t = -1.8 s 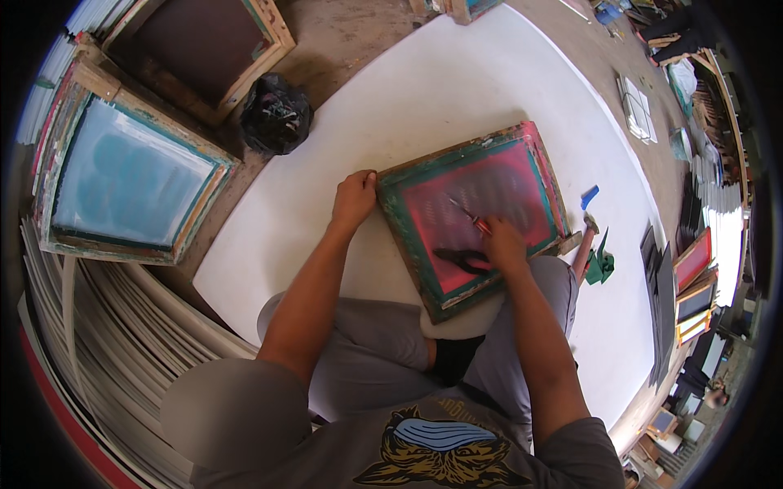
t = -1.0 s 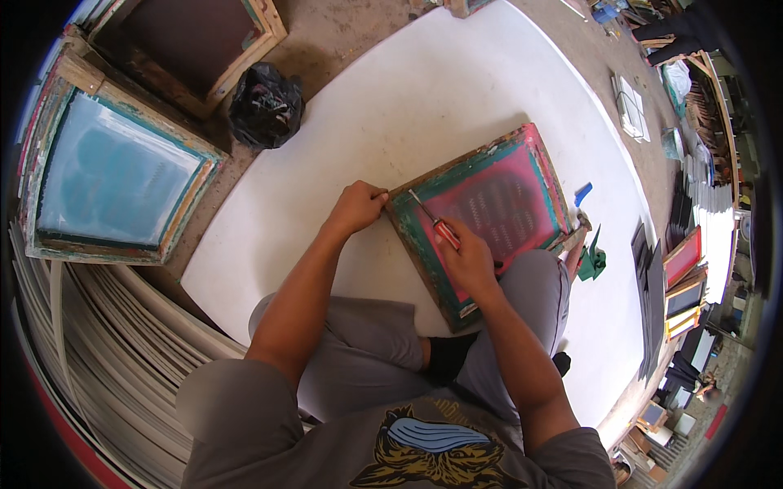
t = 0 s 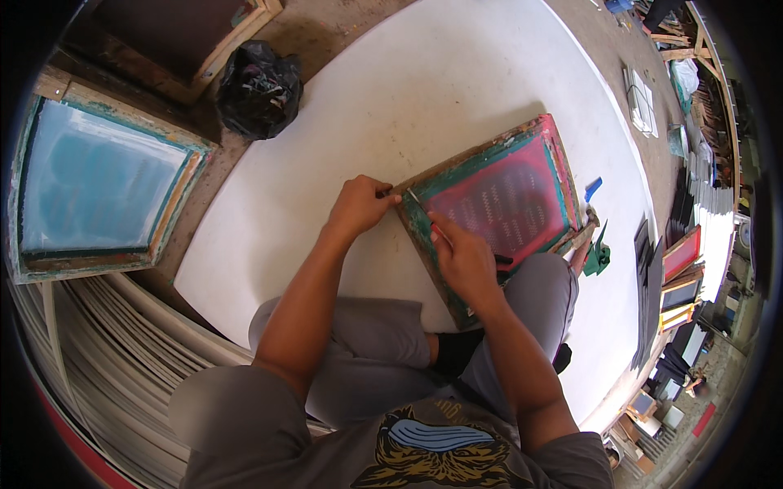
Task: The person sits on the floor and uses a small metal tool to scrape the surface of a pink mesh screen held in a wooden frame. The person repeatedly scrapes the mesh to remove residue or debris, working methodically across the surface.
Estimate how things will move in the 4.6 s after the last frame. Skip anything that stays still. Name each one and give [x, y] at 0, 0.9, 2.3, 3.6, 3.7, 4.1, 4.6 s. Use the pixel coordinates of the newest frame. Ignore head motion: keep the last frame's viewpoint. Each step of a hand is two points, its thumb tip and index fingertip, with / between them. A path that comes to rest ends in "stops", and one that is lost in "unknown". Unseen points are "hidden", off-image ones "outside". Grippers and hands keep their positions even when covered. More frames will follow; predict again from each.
red-handled screwdriver: [432, 221] [430, 218] [424, 219] [415, 205] [426, 207] [432, 222] [429, 220]
right hand: [436, 236]/[434, 214] [435, 235]/[432, 216] [428, 240]/[427, 214] [422, 220]/[419, 199] [429, 222]/[427, 200] [435, 235]/[432, 214] [430, 235]/[428, 211]

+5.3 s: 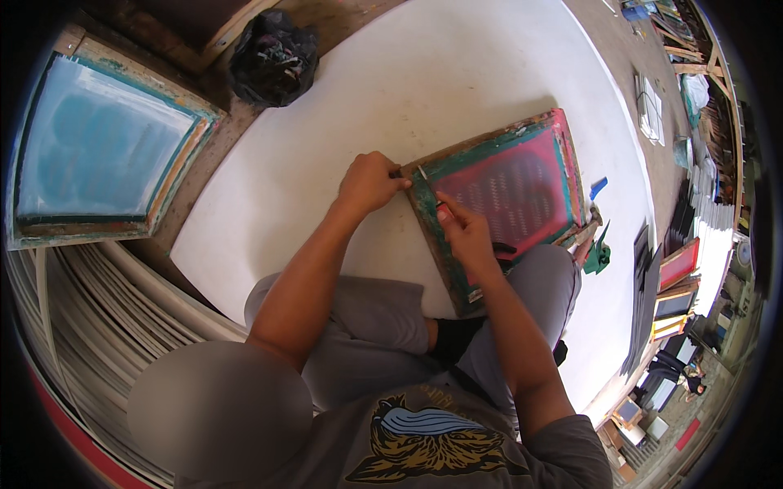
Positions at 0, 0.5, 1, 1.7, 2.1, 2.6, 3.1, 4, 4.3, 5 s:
red-handled screwdriver: [439, 203] [446, 204] [445, 200] [439, 196] [443, 201] [441, 202] [446, 207] [450, 191] [446, 188] [444, 198]
right hand: [441, 208]/[438, 190] [449, 212]/[447, 194] [448, 211]/[447, 193] [441, 214]/[440, 193] [441, 212]/[439, 190] [442, 213]/[441, 194] [449, 209]/[442, 196] [456, 204]/[445, 178] [463, 211]/[443, 185] [447, 206]/[441, 185]

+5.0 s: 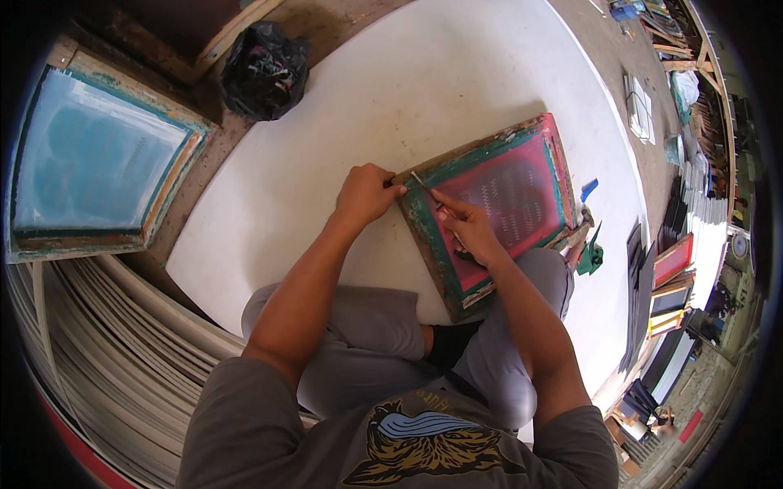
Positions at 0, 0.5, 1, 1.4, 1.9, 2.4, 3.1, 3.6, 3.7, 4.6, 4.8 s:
red-handled screwdriver: [438, 205] [438, 204] [448, 208] [445, 207] [438, 206] [441, 205] [454, 211] [447, 210] [444, 209] stops
right hand: [441, 214]/[435, 193] [440, 215]/[436, 192] [452, 218]/[448, 197] [448, 215]/[444, 197] [443, 219]/[439, 195] [440, 211]/[437, 194] [447, 229]/[457, 206] [447, 219]/[450, 203] [447, 219]/[448, 200] [446, 216]/[443, 200] [444, 216]/[441, 199]

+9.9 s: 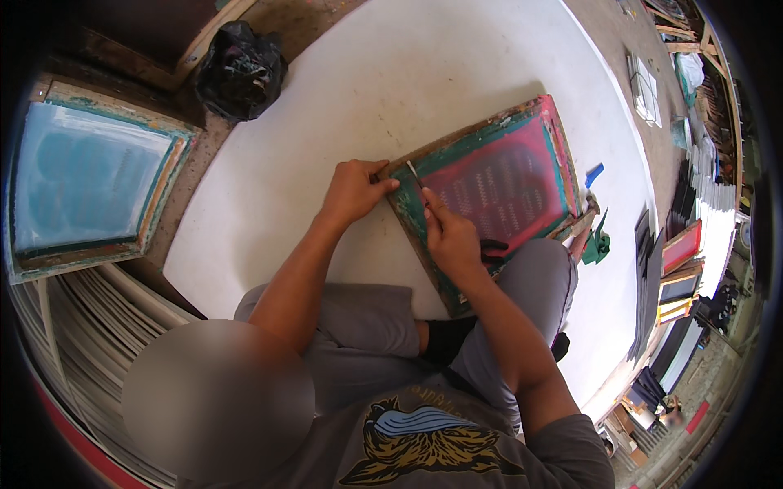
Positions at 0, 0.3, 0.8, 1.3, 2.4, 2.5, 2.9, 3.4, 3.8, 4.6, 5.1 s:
red-handled screwdriver: [426, 197] [429, 196] [430, 196] [438, 181] [433, 207] stops
left hand: [397, 185]/[388, 163] [397, 183]/[385, 160] [398, 182]/[385, 160] [396, 184]/[386, 161] [402, 194]/[373, 190] [398, 200]/[370, 195] [396, 205]/[367, 200] [400, 206]/[377, 196] stops
right hand: [426, 210]/[426, 188] [432, 206]/[430, 188] [432, 205]/[432, 185] [438, 185]/[432, 170] [435, 223]/[432, 196] [435, 225]/[431, 199] [436, 226]/[432, 205] stops

